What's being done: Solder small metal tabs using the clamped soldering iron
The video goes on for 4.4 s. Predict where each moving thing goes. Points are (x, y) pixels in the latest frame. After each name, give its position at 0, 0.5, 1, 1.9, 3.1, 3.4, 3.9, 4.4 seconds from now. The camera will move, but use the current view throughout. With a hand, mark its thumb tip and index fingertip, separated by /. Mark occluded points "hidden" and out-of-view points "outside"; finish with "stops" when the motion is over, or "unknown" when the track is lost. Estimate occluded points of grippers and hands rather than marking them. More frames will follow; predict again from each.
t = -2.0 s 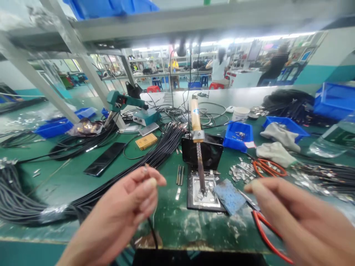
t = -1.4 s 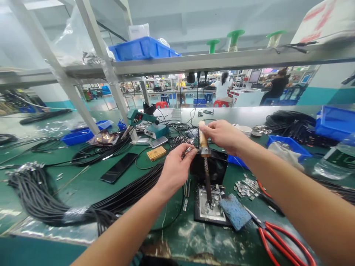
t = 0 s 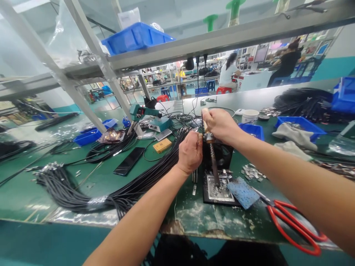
blue sponge: (243, 192) (243, 192) (243, 192) (243, 192) (243, 191) (242, 192) (240, 213) (218, 198)
black cable: hidden hidden hidden hidden hidden (200, 226) (196, 222) (190, 212)
left hand: (202, 136)/(201, 141) (201, 131)/(199, 143) (201, 130)/(200, 142) (200, 139)/(203, 139) (205, 230)/(208, 217) (223, 239)/(220, 222) (222, 229)/(218, 211) (214, 208)/(206, 194)
right hand: (201, 111)/(208, 125) (202, 110)/(207, 124) (203, 108)/(206, 121) (204, 108)/(208, 121) (243, 182)/(250, 187) (239, 182)/(246, 185) (236, 195)/(238, 193) (223, 189)/(225, 187)

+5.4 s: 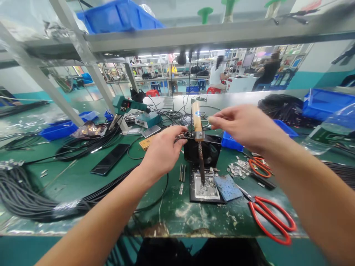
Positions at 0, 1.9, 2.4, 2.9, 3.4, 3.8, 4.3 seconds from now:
black cable: (164, 191) hidden (204, 248) (212, 235) (208, 231) (210, 234) (212, 239)
right hand: (210, 122)/(214, 129) (247, 225)/(242, 220) (213, 233)/(218, 255) (219, 229)/(229, 256) unknown

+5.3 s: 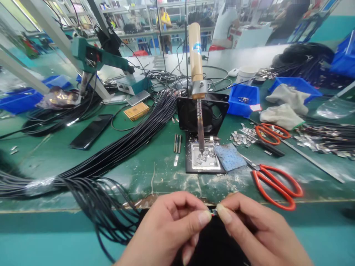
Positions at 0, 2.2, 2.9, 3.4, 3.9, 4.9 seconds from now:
black cable: (209, 213) (197, 168) (197, 161) (198, 158) stops
small metal tab: (214, 212) (201, 166) (202, 160) (203, 157) stops
left hand: (213, 212)/(208, 220) (202, 162)/(195, 171) (201, 157)/(194, 166) (201, 155)/(194, 164) stops

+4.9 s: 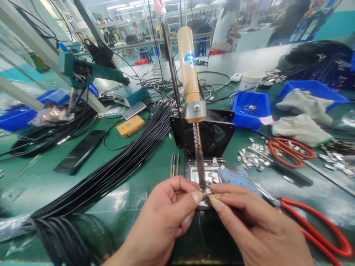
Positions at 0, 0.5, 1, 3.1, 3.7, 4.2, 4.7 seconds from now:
black cable: (201, 193) (202, 193) (202, 193) (209, 245) (214, 253) (216, 246) (213, 239)
small metal tab: (207, 191) (208, 190) (207, 191) (215, 238) (218, 248) (220, 243) (218, 237)
left hand: (204, 190)/(195, 200) (203, 189)/(194, 199) (204, 189)/(195, 198) (210, 248)/(213, 243) (220, 258)/(219, 257) (217, 242)/(214, 245) (219, 236)/(210, 242)
right hand: (217, 205)/(213, 203) (217, 205)/(213, 202) (219, 206)/(214, 205) (218, 240)/(217, 247) (226, 251)/(226, 256) unknown

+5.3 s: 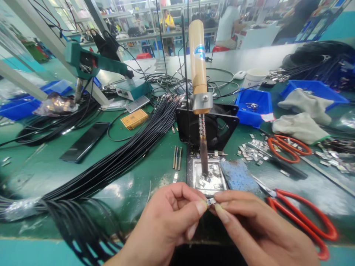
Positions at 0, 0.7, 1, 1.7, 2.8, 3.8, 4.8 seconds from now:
black cable: (206, 203) (205, 193) (205, 188) (203, 182) stops
small metal tab: (211, 201) (210, 192) (210, 187) (209, 181) stops
left hand: (209, 199)/(199, 212) (209, 188)/(200, 201) (209, 184)/(200, 195) (209, 179)/(199, 191) (209, 178)/(197, 188) stops
right hand: (223, 216)/(221, 216) (219, 206)/(220, 205) (218, 200)/(218, 197) (218, 196)/(215, 191) (216, 193)/(215, 191) (214, 190)/(213, 189) (218, 190)/(217, 190)

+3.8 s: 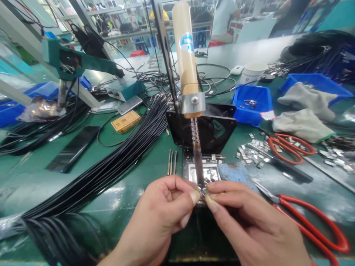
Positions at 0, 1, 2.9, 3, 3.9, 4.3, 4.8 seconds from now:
black cable: (199, 193) (201, 193) (207, 251) (207, 254) (209, 258) (205, 252) (207, 248)
small metal tab: (204, 191) (205, 190) (212, 248) (211, 250) (212, 259) (210, 244) (213, 244)
left hand: (203, 189)/(194, 199) (205, 188)/(193, 199) (213, 253)/(207, 248) (214, 260)/(209, 253) (216, 263)/(208, 263) (215, 257)/(204, 255) (209, 245)/(205, 253)
right hand: (212, 202)/(210, 203) (216, 203)/(215, 204) (230, 254)/(220, 250) (227, 259)/(216, 257) outside/(212, 242) (217, 246)/(214, 260) (219, 253)/outside

